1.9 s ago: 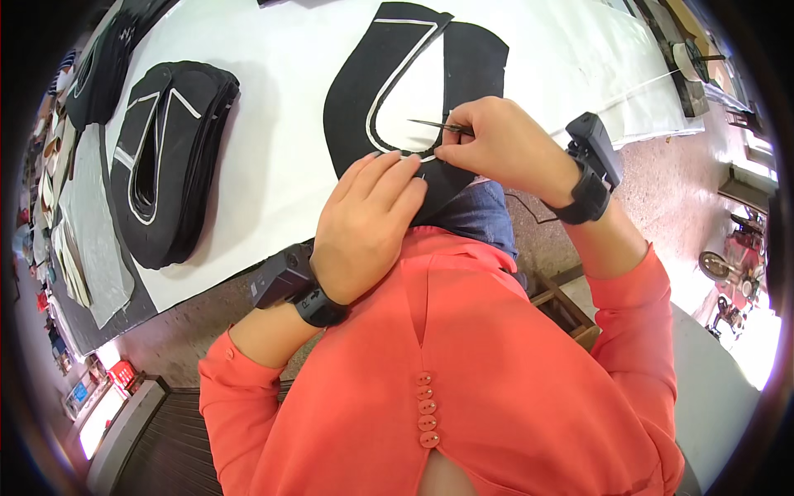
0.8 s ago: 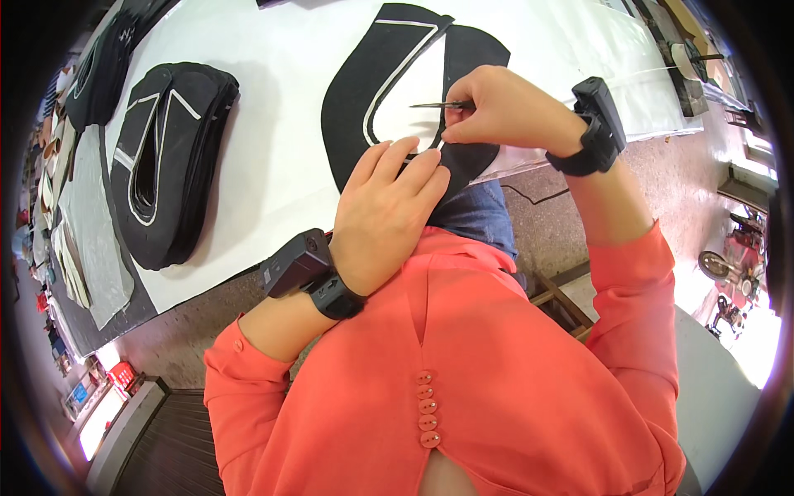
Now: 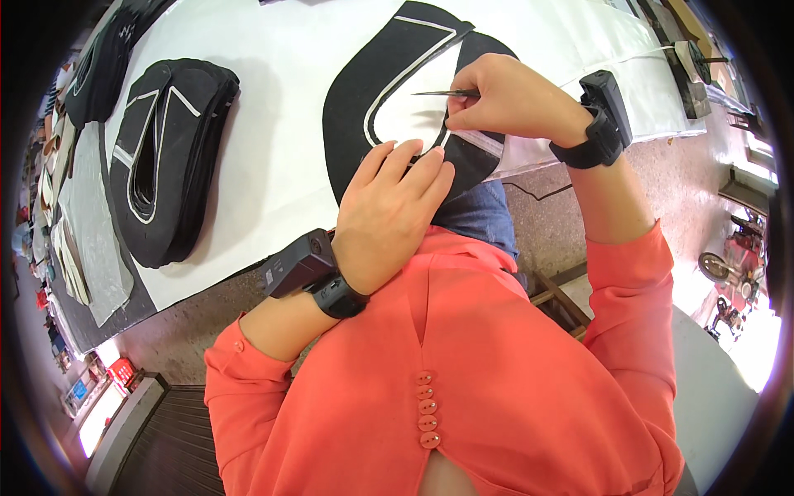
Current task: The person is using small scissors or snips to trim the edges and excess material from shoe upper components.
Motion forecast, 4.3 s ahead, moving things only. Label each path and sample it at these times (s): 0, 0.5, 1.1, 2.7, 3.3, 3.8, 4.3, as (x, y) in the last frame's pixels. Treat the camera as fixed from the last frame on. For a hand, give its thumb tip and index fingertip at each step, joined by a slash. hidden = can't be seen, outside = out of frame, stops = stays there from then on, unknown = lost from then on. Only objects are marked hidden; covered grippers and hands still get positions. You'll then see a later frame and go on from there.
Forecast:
small black thread snips: (452, 93) (465, 106) (456, 94) (482, 92) (509, 77) (517, 86) (519, 168)
thin white tape strip: (447, 136) (457, 139) (453, 131) (467, 133) (487, 114) (501, 102) (515, 132)
left hand: (428, 195)/(439, 173) (418, 203)/(427, 186) (436, 194)/(445, 173) (431, 201)/(442, 177) (444, 162)/(463, 149) (454, 143)/(471, 134) (454, 140)/(476, 127)
right hand: (457, 121)/(471, 113) (472, 131)/(479, 122) (458, 120)/(472, 112) (474, 116)/(487, 115) (495, 101)/(505, 96) (506, 97)/(509, 90) (529, 164)/(519, 144)

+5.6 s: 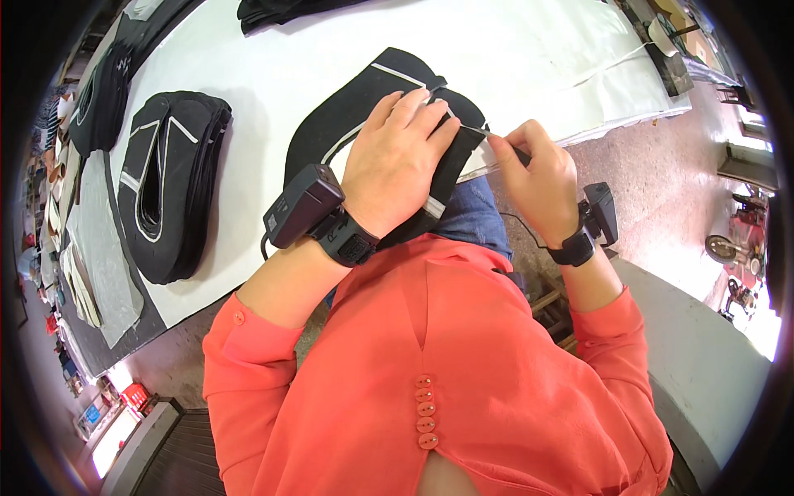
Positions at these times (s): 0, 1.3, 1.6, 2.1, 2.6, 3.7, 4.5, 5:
small black thread snips: (496, 139) (455, 182) (404, 170) (419, 163) (425, 168) (430, 180) (516, 92) (259, 131)
black U-shaped shoe upper: (334, 122) (326, 129) (304, 136) (120, 176) (130, 178) stops
black U-shaped shoe upper: hidden outside outside outside outside outside (326, 177) (403, 180)
thin white tape strip: (469, 128) (543, 57) (543, 57) (543, 57) (543, 57) (543, 57) (496, 108) (211, 160)
left hand: (423, 146)/(453, 120) (263, 182)/(262, 159) (277, 219)/(279, 197) (111, 257)/(99, 245) (156, 151)/(142, 133) outside (345, 235)/(340, 192) (407, 228)/(404, 184)
right hand: (490, 141)/(514, 147) (440, 196)/(447, 163) (399, 184)/(403, 158) (408, 173)/(399, 144) (417, 179)/(404, 158) (420, 185)/(409, 168) (519, 94)/(515, 85) (276, 128)/(276, 118)

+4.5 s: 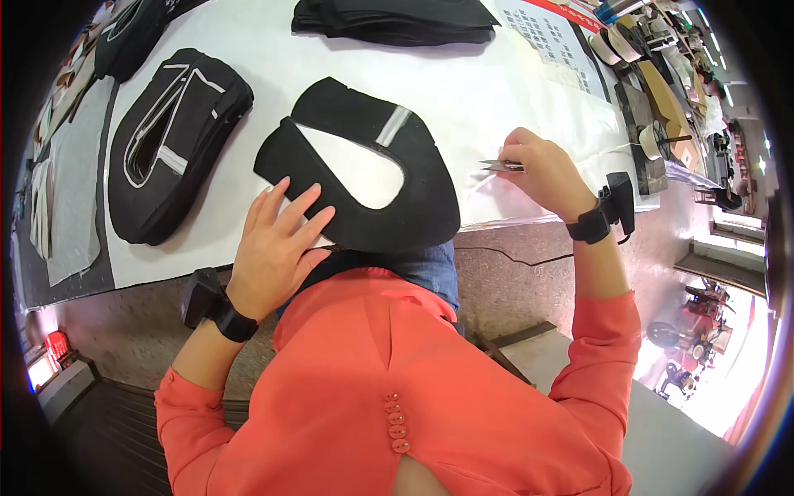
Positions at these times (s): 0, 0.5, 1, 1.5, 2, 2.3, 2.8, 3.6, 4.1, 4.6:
small black thread snips: (504, 166) (283, 131) (356, 117) (346, 121) (351, 117) (389, 136) (402, 212) (383, 224) (449, 186) (444, 184)
black U-shaped shoe upper: (320, 193) (387, 217) (377, 205) (377, 208) (376, 206) (377, 204) (369, 206) (365, 206) (388, 217) (407, 220)
thin white tape strip: (486, 179) (267, 145) (302, 172) (297, 172) (305, 159) (319, 144) (327, 161) (344, 170) (387, 194) (409, 195)
left hand: (318, 251)/(327, 211) (376, 261)/(387, 221) (329, 228)/(321, 195) (332, 229)/(332, 190) (332, 196)/(334, 180) (331, 191)/(339, 178) (333, 191)/(340, 173) (336, 193)/(352, 160) (355, 233)/(361, 193) (381, 233)/(394, 207)
right hand: (505, 169)/(505, 160) (300, 134)/(302, 125) (353, 147)/(367, 145) (348, 148)/(359, 142) (349, 139)/(355, 132) (385, 146)/(373, 131) (406, 210)/(387, 185) (390, 249)/(383, 190) (431, 199)/(442, 204) (434, 199)/(444, 202)

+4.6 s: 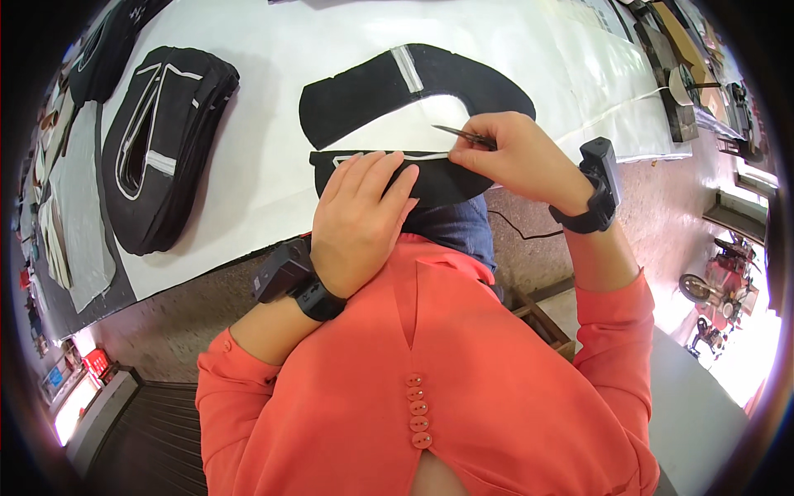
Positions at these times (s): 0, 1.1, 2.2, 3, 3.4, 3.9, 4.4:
small black thread snips: (468, 136) (460, 121) (468, 100) (465, 101) (529, 83) (534, 77) (614, 28)
black U-shaped shoe upper: (431, 181) (364, 161) (363, 163) (363, 148) (376, 156) (371, 154) (329, 159)
thin white tape strip: (429, 156) (441, 143) (460, 134) (457, 134) (485, 122) (499, 121) (491, 102)
left hand: (404, 198)/(414, 168) (422, 187)/(438, 160) (443, 176)/(459, 161) (448, 180)/(460, 162) (447, 190)/(458, 166) (448, 189)/(457, 166) (384, 210)/(399, 189)
right hand: (458, 154)/(469, 157) (453, 142)/(467, 143) (474, 129)/(486, 123) (471, 130)/(488, 125) (519, 108)/(524, 101) (534, 86)/(540, 85) (575, 23)/(581, 27)

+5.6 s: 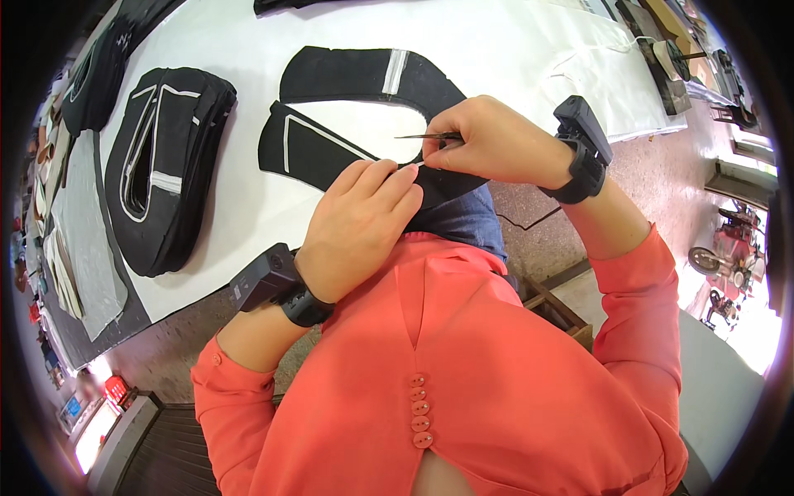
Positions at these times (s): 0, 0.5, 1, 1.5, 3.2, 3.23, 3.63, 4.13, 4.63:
small black thread snips: (433, 136) (433, 127) (436, 114) (433, 109) (418, 139) (417, 138) (415, 135) (423, 123) (421, 117)
black U-shaped shoe upper: (329, 161) (327, 160) (327, 158) (325, 151) (340, 107) stops
thin white tape strip: (419, 164) (424, 156) (428, 152) (429, 149) (405, 166) (407, 166) (410, 162) (417, 157) (420, 153)
left hand: (398, 213)/(410, 191) (403, 206)/(417, 184) (411, 199)/(427, 180) (411, 197)/(432, 173) (384, 211)/(394, 191) (386, 211)/(397, 192) (394, 206)/(410, 190) (401, 203)/(414, 188) (406, 201)/(419, 181)
right hand: (436, 163)/(439, 157) (438, 149)/(444, 143) (442, 136)/(449, 133) (441, 136)/(448, 130) (424, 160)/(434, 158) (424, 161)/(434, 159) (426, 158)/(436, 156) (431, 150)/(445, 142) (430, 145)/(444, 135)

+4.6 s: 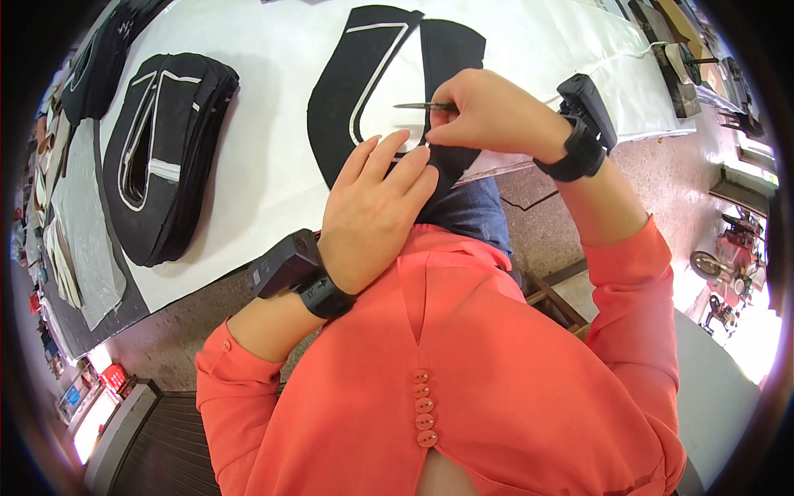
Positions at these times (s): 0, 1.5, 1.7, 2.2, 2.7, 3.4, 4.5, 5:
small black thread snips: (429, 107) (442, 95) (436, 88) (442, 88) (446, 83) (449, 79) (468, 61) (489, 147)
thin white tape strip: (427, 144) (430, 140) (426, 139) (431, 131) (429, 136) (435, 126) (450, 94) (467, 111)
left hand: (412, 192)/(426, 173) (408, 201)/(417, 183) (413, 209)/(422, 179) (415, 189)/(423, 173) (415, 191)/(424, 171) (416, 187)/(426, 168) (429, 136)/(444, 127) (436, 132)/(453, 114)
right hand: (437, 136)/(452, 126) (443, 128)/(456, 121) (434, 123)/(448, 119) (443, 116)/(452, 108) (442, 113)/(458, 110) (444, 108)/(455, 107) (460, 89)/(472, 86) (500, 142)/(486, 126)

